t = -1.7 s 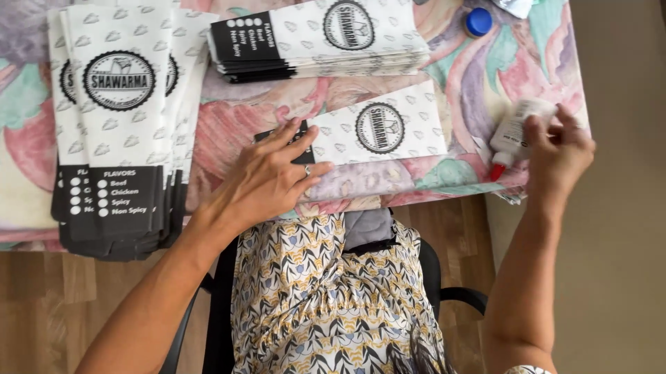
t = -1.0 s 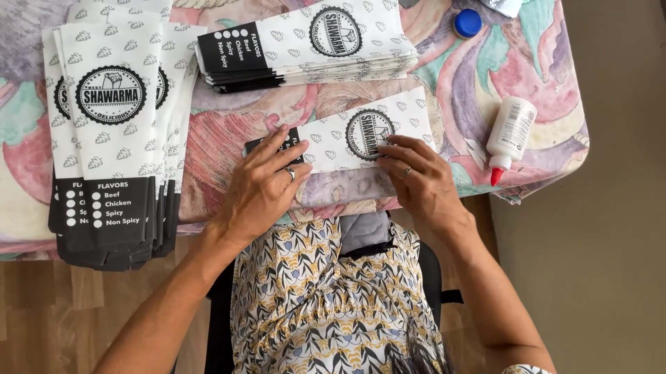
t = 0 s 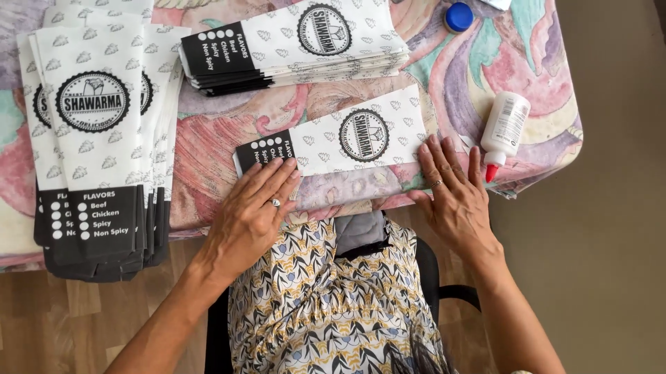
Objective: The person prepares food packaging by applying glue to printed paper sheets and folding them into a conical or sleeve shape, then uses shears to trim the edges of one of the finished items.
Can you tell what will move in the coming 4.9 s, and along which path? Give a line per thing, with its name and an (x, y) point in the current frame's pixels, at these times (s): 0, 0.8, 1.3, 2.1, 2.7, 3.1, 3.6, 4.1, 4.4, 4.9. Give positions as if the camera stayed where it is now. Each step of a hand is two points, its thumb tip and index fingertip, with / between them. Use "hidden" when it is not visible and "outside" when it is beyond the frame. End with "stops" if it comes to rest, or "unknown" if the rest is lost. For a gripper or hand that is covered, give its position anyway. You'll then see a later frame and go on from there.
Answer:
white glue bottle with red tip: (505, 128) (505, 128) (505, 128) (505, 128) (505, 128) (545, 131) (453, 160) (468, 159) (505, 154) (452, 160)
printed shawarma paper sleeve: (335, 140) (332, 143) (336, 144) (110, 137) stops
printed shawarma paper sleeve: hidden hidden hidden (305, 187) (344, 150) (344, 152) (343, 157) (346, 154) stops
left hand: (293, 201)/(288, 191) (317, 212)/(316, 186) (320, 161)/(311, 131) (260, 206)/(257, 215) (256, 170)/(264, 168) (306, 192)/(300, 183) (301, 165)/(295, 167) (297, 157)/(294, 157) stops
right hand: (407, 192)/(420, 144) (338, 165)/(336, 110) (359, 173)/(375, 99) (333, 78)/(320, 46) (508, 127)/(533, 111) (535, 142)/(537, 150) (448, 172)/(479, 156) (459, 167)/(490, 155) (496, 162)/(524, 155) (442, 167)/(471, 155)

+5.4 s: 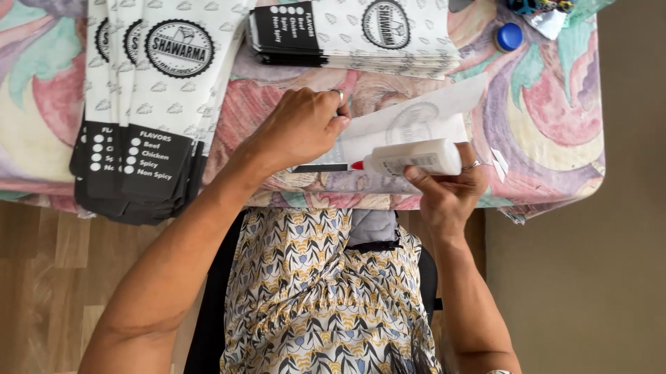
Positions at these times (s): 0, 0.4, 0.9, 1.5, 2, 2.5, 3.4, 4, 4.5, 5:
white glue bottle with red tip: (412, 159) (380, 158) (378, 151) (373, 201) (529, 144) (536, 157) stops
printed shawarma paper sleeve: hidden hidden hidden hidden hidden hidden hidden hidden (33, 6) (173, 74)
left hand: (343, 129)/(337, 134) (343, 128)/(336, 134) (341, 129)/(335, 134) (333, 182)/(344, 174) (329, 167)/(329, 163) (318, 171)/(319, 170) (16, 60)/outside unknown
right hand: (405, 168)/(433, 151) (370, 169)/(394, 151) (379, 158)/(397, 136) (379, 198)/(376, 169) (510, 146)/(538, 127) (446, 172)/(438, 172) (380, 165)/(370, 120) stops

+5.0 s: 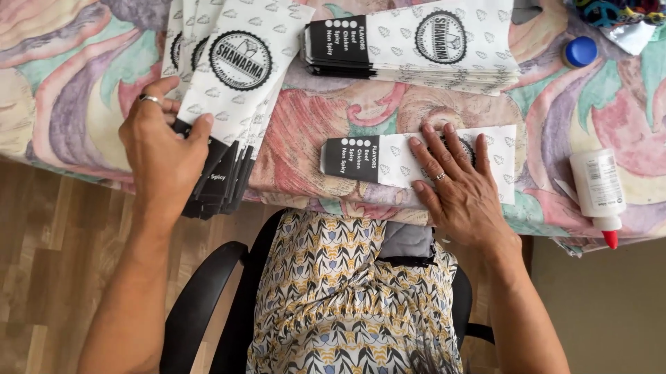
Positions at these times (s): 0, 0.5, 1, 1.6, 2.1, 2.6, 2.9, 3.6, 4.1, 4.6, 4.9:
left hand: (207, 119)/(179, 85) (294, 120)/(300, 109) (360, 182)/(373, 174) (366, 179)/(357, 190) (392, 175)/(395, 166) (392, 185)/(394, 183) (397, 184)/(399, 181) (393, 189)/(399, 188) (406, 190)/(410, 187) (406, 194)/(408, 191) (404, 200)/(420, 191)
right hand: (418, 183)/(413, 137) (419, 183)/(417, 138) (422, 182)/(419, 137) (422, 182)/(417, 138) (448, 190)/(446, 161) (483, 189)/(474, 191) (486, 189)/(476, 191) (474, 193)/(468, 197) (475, 195)/(466, 197) (465, 200)/(463, 200) (430, 218)/(446, 179)

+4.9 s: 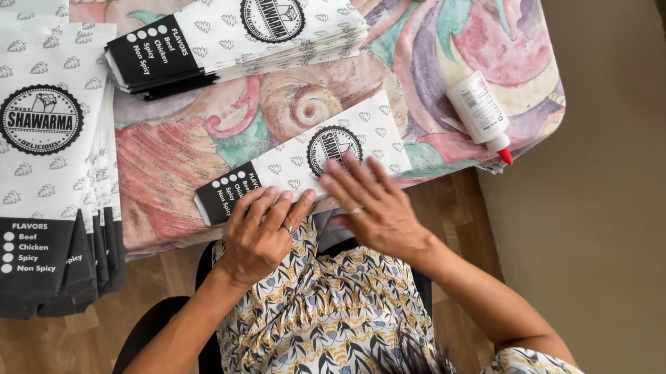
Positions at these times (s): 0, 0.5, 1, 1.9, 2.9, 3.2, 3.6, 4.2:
printed shawarma paper sleeve: (310, 164) (307, 162) (301, 169) (310, 167) (28, 104) (32, 105) (36, 116) (28, 125)
printed shawarma paper sleeve: hidden hidden hidden hidden (250, 25) (250, 21) (255, 32) (307, 140)
left hand: (292, 212)/(308, 195) (240, 224)/(233, 221) (295, 179)/(286, 147) (278, 211)/(284, 193) (93, 161)/(44, 110) (101, 156)/(48, 110) (117, 146)/(49, 123) (285, 189)/(283, 179)
right hand: (332, 216)/(325, 175) (388, 182)/(392, 155) (297, 178)/(284, 135) (361, 140)/(391, 103) (293, 62)/(269, 33) (297, 60)/(272, 30) (298, 52)/(290, 38) (447, 110)/(458, 95)

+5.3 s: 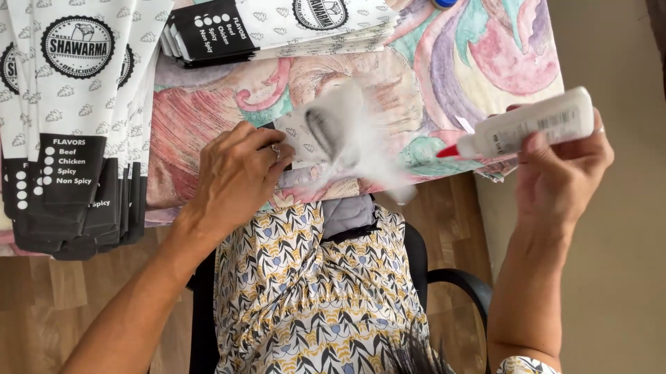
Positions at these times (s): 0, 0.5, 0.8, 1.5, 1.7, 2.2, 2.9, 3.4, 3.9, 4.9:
white glue bottle with red tip: (526, 127) (527, 141) (423, 172) (506, 90) (508, 85) (509, 88) (511, 86) (510, 85) (509, 92) (488, 194)
printed shawarma paper sleeve: (323, 135) (306, 123) (325, 133) (335, 135) stops
thick stack of folded shawarma wrappers: (283, 23) (283, 23) (283, 23) (283, 23) (297, 14) outside (313, 15) outside outside outside
left hand: (288, 154)/(275, 159) (306, 151)/(304, 139) (317, 169)/(338, 134) (284, 84)/outside (271, 71)/outside (282, 28)/outside (286, 73)/outside (292, 9)/outside (253, 116)/(247, 81) outside
right hand: (530, 135)/(551, 114) (538, 152)/(545, 122) (436, 177)/(423, 151) (510, 72)/(505, 78) (511, 72)/(507, 70) (513, 82)/(509, 76) (512, 81)/(509, 75) (511, 80)/(507, 76) (516, 85)/(526, 102) (512, 180)/(492, 168)

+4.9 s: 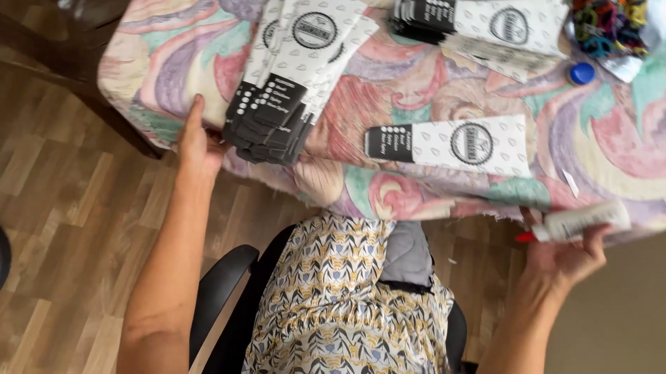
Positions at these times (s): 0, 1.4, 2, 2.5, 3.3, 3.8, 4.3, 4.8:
white glue bottle with red tip: (581, 222) (649, 234) (613, 176) (601, 184) (502, 168) (450, 151) (577, 148) (607, 140)
left hand: (200, 95)/(208, 105) (384, 117)/(393, 115) (426, 144)/(410, 155) (428, 125)/(422, 130) (428, 125)/(419, 130) (427, 123)/(418, 132) (426, 142)/(418, 144) (416, 158)/(419, 155)
right hand: (607, 219)/(587, 211) (657, 224)/(652, 221) (599, 178)/(637, 187) (595, 184)/(626, 190) (497, 173)/(527, 171) (434, 161)/(464, 149) (588, 145)/(598, 141) (539, 156)/(536, 153)

